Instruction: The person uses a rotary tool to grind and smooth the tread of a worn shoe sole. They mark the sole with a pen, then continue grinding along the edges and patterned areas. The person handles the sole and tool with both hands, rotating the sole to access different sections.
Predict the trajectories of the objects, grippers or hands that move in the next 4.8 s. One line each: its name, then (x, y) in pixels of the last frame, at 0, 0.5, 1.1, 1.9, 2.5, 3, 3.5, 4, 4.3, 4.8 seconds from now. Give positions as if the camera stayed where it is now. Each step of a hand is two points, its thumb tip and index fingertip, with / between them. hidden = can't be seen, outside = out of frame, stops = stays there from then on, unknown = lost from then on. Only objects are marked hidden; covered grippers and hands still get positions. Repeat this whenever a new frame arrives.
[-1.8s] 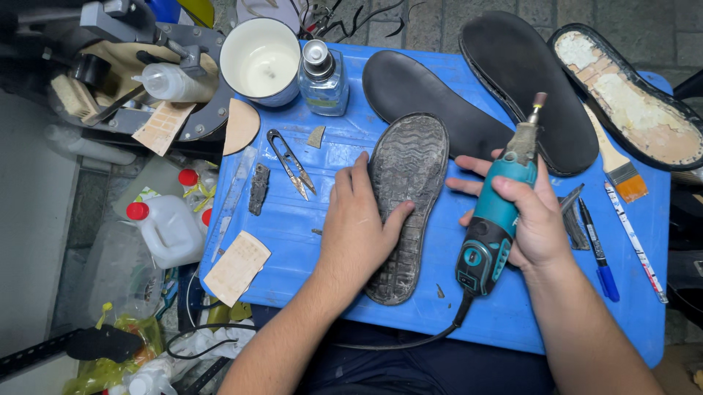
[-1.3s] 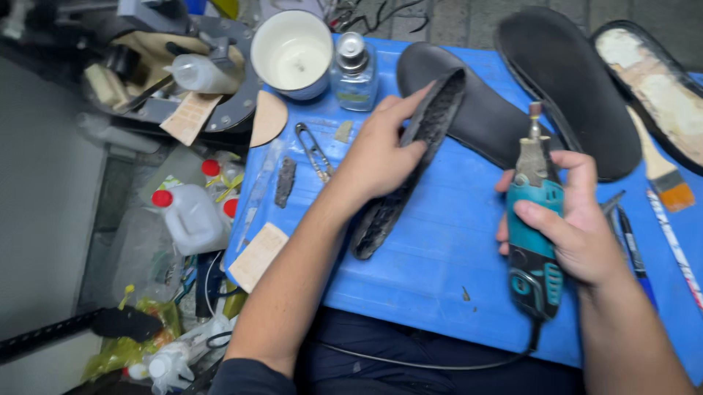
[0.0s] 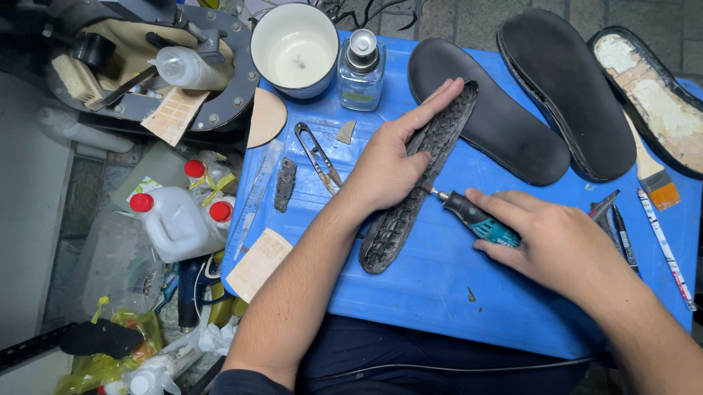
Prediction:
worn treaded shoe sole: (422, 176) (423, 176) (424, 177) (426, 178) (424, 178) (439, 152) (463, 136) (470, 126) (486, 116) (483, 120)
teal and black rotary tool: (494, 228) (493, 238) (486, 252) (485, 257) (483, 256) (518, 261) (509, 251) (497, 247) (492, 238) (490, 235)
left hand: (422, 158)/(461, 81) (431, 153)/(469, 85) (429, 155)/(468, 86) (426, 158)/(464, 84) (426, 155)/(459, 83) (428, 172)/(420, 122) (419, 180)/(436, 150) (420, 173)/(425, 142) (419, 164)/(432, 141) (424, 168)/(435, 145)
right hand: (473, 251)/(464, 190) (478, 256)/(460, 199) (479, 268)/(456, 217) (478, 278)/(455, 225) (475, 281)/(453, 226) (493, 277)/(492, 221) (484, 265)/(484, 202) (478, 257)/(481, 199) (472, 250)/(481, 193) (475, 246)/(480, 191)

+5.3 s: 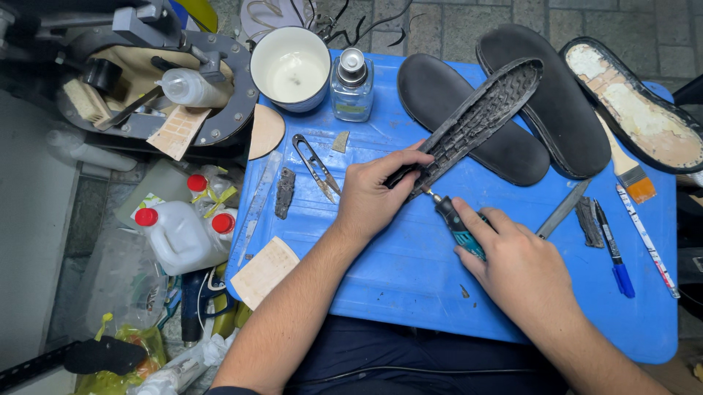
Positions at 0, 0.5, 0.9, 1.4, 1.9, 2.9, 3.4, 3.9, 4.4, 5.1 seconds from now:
worn treaded shoe sole: (470, 125) (472, 125) (472, 124) (473, 124) (472, 124) (469, 125) (471, 122) (470, 123) (470, 123) (448, 141)
teal and black rotary tool: (470, 241) (470, 238) (467, 240) (464, 241) (464, 242) (470, 237) (466, 240) (461, 247) (457, 250) (553, 251)
right hand: (460, 251)/(459, 196) (461, 252)/(459, 197) (459, 255)/(454, 196) (458, 253)/(455, 197) (458, 253)/(457, 198) (459, 251)/(461, 199) (455, 257)/(452, 199) (454, 260)/(449, 201) (449, 264)/(441, 205) (525, 267)/(541, 201)

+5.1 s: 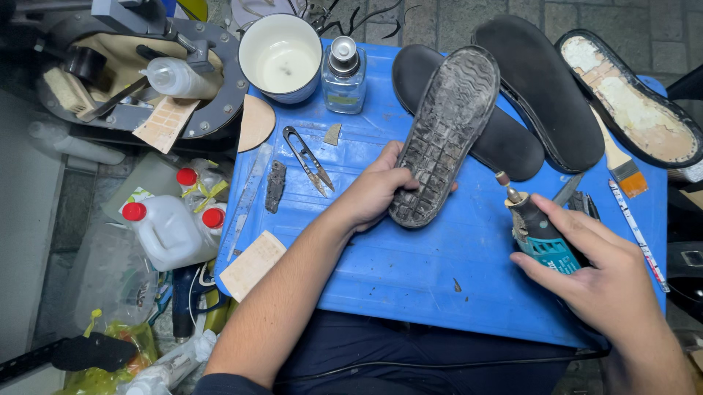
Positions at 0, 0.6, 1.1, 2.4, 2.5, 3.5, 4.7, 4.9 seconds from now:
teal and black rotary tool: (548, 248) (524, 253) (506, 243) (490, 250) (493, 243) (484, 256) (486, 249) (491, 248)
left hand: (416, 180)/(422, 155) (434, 164)/(421, 107) (436, 167)/(460, 136) (434, 164)/(460, 134) (433, 165)/(459, 134) (430, 161)/(454, 129) (429, 158)/(449, 127) (419, 151)/(443, 117)
right hand: (520, 264)/(537, 198) (499, 272)/(494, 209) (488, 261)/(471, 202) (480, 263)/(457, 205) (480, 262)/(459, 204) (474, 271)/(454, 211) (472, 267)/(458, 211) (473, 262)/(466, 202)

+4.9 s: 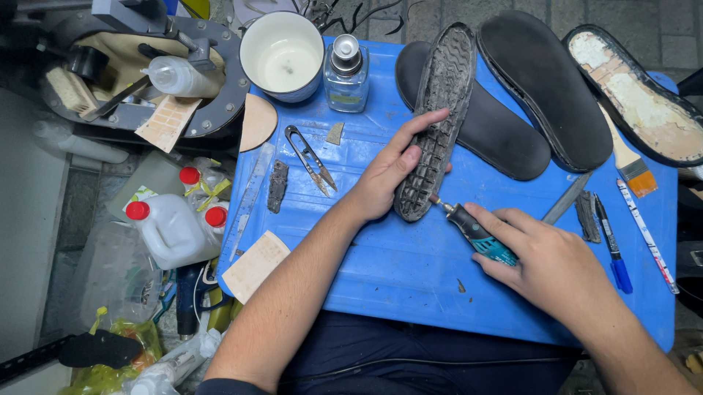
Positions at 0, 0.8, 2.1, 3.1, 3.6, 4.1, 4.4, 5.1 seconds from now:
worn treaded shoe sole: (439, 121) (441, 132) (438, 130) (442, 125) (451, 114) (450, 112) stops
teal and black rotary tool: (491, 246) (501, 242) (481, 264) (500, 254) (498, 246) (489, 256) (487, 261) (485, 263)
left hand: (416, 149)/(440, 113) (398, 129)/(428, 101) (398, 127)/(411, 86) (408, 137)/(406, 88) (435, 169)/(422, 100) (433, 168)/(419, 104) (434, 169)/(443, 120) (435, 170)/(447, 121)
right hand: (472, 260)/(465, 200) (478, 258)/(476, 195) (460, 278)/(457, 216) (475, 269)/(474, 206) (480, 262)/(468, 201) (476, 272)/(458, 212) (473, 277)/(455, 218) (469, 280)/(454, 220)

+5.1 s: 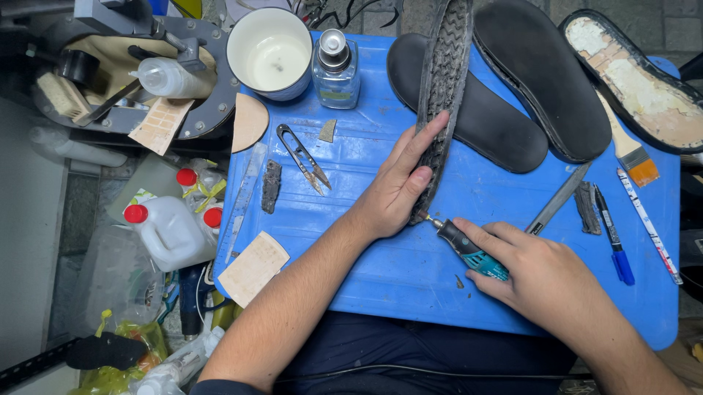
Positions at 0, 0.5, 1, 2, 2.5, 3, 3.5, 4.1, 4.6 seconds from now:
worn treaded shoe sole: (443, 104) (445, 102) (445, 100) (442, 101) (443, 102) (444, 102) (433, 110) (421, 119) (417, 117)
teal and black rotary tool: (483, 261) (491, 255) (485, 260) (484, 261) (488, 260) (486, 260) (486, 262) (518, 261) (506, 263)
left hand: (429, 168)/(439, 117) (433, 172)/(444, 124) (434, 174)/(446, 128) (435, 175)/(448, 131) unknown
right hand: (468, 279)/(451, 218) (471, 271)/(458, 211) (472, 276)/(453, 216) (470, 279)/(453, 219) (471, 276)/(456, 215) (471, 280)/(453, 218) (469, 279)/(454, 219) (493, 278)/(494, 212) (479, 276)/(481, 210)

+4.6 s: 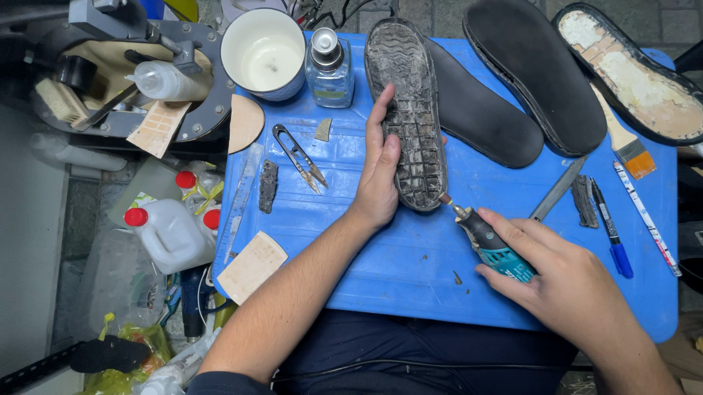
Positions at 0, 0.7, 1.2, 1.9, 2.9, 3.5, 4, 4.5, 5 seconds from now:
worn treaded shoe sole: (410, 115) (408, 116) (413, 99) (414, 106) (410, 104) (417, 106) (418, 106) (417, 106) (448, 109)
teal and black rotary tool: (501, 258) (489, 265) (517, 248) (517, 242) (510, 250) (510, 249) (512, 245) (512, 238) (506, 246)
left hand: (393, 134)/(390, 88) (391, 134)/(390, 92) (429, 167)/(361, 89) (436, 213)/(419, 99) (432, 207)/(412, 101) (438, 212)/(417, 100) (437, 213)/(419, 102) (437, 211)/(418, 102) (436, 166)/(437, 106)
right hand: (475, 272)/(475, 205) (466, 278)/(467, 213) (492, 265)/(488, 202) (507, 262)/(479, 202) (500, 272)/(478, 213) (514, 271)/(482, 210) (514, 269)/(479, 206) (512, 259)/(482, 200) (503, 266)/(472, 206)

